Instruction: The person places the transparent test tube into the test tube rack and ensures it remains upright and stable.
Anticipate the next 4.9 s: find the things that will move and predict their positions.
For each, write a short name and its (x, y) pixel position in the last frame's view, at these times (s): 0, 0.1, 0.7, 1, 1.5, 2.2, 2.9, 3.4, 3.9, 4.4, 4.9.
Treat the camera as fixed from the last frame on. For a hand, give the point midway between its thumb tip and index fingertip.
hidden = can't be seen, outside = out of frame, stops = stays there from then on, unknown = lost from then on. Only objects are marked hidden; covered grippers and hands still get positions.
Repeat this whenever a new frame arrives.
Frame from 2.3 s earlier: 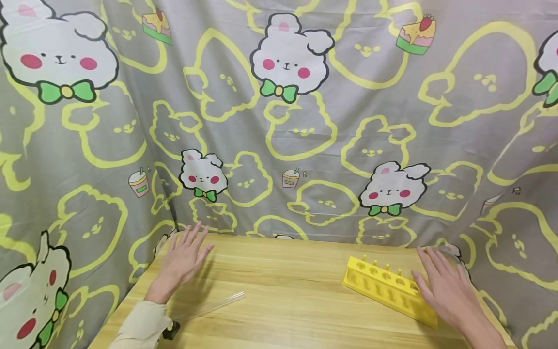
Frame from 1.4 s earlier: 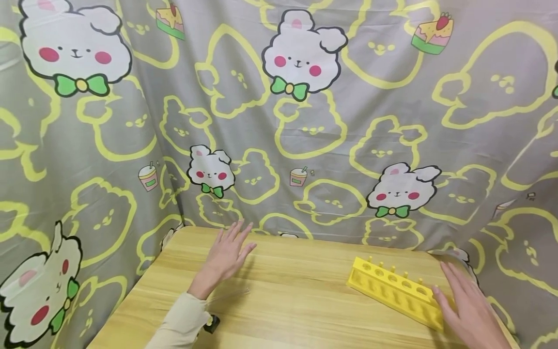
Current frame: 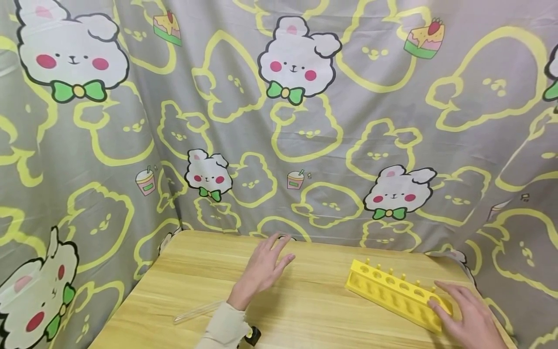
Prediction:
left hand: (293, 247) (294, 247) (305, 251) (311, 253) (324, 255) (342, 260) (363, 266) (371, 272) (372, 275) stops

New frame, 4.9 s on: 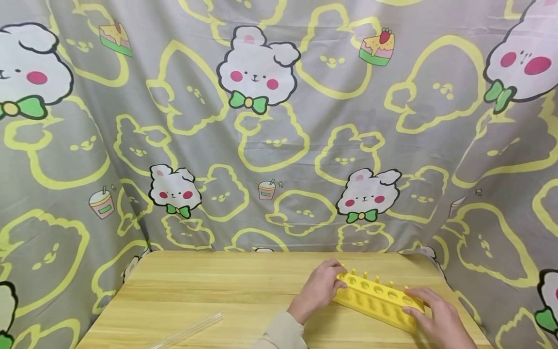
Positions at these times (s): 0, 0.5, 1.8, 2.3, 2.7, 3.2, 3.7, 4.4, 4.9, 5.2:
yellow test tube rack: (378, 301) (376, 299) (353, 299) (346, 302) (340, 304) (329, 309) (319, 312) (307, 313) (296, 307) (293, 303)
left hand: (349, 282) (348, 282) (328, 287) (321, 290) (314, 294) (302, 302) (293, 306) (279, 307) (270, 300) (267, 298)
right hand: (406, 304) (405, 304) (383, 302) (376, 303) (369, 306) (358, 311) (349, 313) (334, 311) (324, 303) (320, 300)

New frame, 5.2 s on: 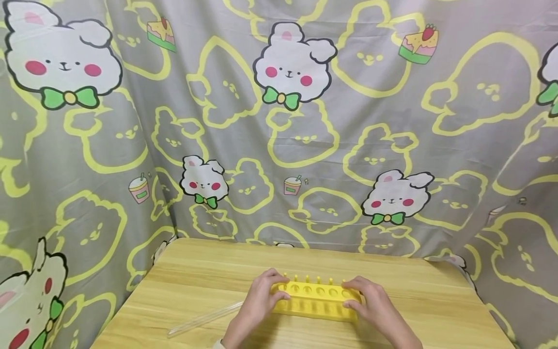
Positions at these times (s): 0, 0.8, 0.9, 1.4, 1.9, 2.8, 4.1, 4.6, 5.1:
yellow test tube rack: (316, 300) (309, 292) (308, 292) stops
transparent test tube: (206, 319) (206, 319) (206, 319) (206, 319) (206, 319) (206, 319) (206, 319) (206, 319) (221, 309)
left hand: (290, 291) (284, 283) (283, 282) (282, 282) (281, 280) (258, 277) (232, 302) (226, 311) (225, 315)
right hand: (343, 298) (336, 290) stops

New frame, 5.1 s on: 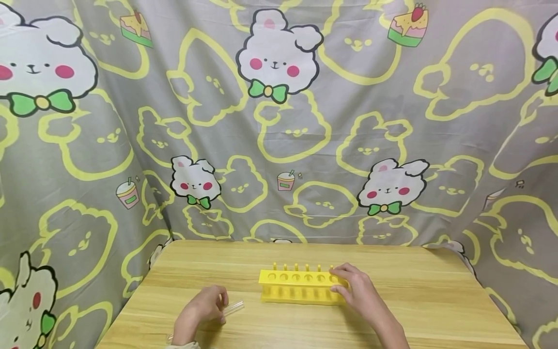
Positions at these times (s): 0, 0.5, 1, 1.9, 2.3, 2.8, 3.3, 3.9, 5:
transparent test tube: (211, 318) (211, 318) (210, 319) (212, 298) (211, 290) (206, 287) (211, 286) (221, 279) (222, 261)
left hand: (223, 317) (222, 317) (220, 317) (222, 293) (225, 282) (222, 271) (223, 268) (226, 258) (229, 242)

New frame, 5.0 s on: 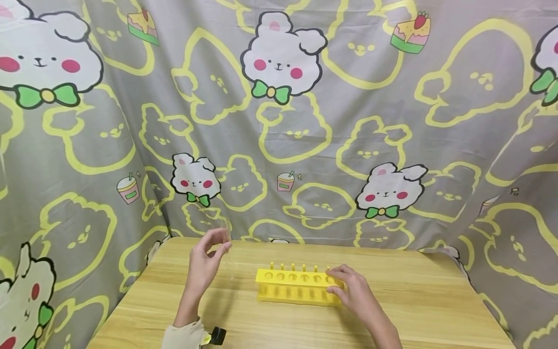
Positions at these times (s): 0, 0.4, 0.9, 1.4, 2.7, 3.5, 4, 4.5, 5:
transparent test tube: (229, 252) (231, 250) (233, 249) (237, 250) (247, 251) (253, 251) (257, 251) (260, 251) (262, 250)
left hand: (228, 240) (231, 238) (234, 237) (236, 238) (249, 240) (255, 241) (257, 240) (261, 239) (264, 240)

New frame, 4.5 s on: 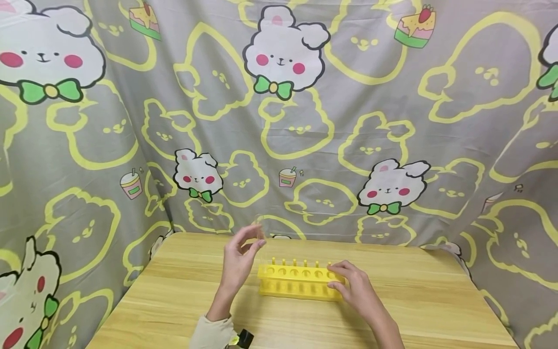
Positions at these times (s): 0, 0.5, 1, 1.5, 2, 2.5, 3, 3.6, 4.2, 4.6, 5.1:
transparent test tube: (262, 246) (264, 246) (267, 246) (271, 246) (273, 245) (276, 245) (279, 245) (285, 245) (289, 245) stops
left hand: (263, 235) (266, 235) (269, 236) (272, 235) (275, 235) (278, 235) (281, 236) (287, 236) (291, 236) (293, 236) (295, 238)

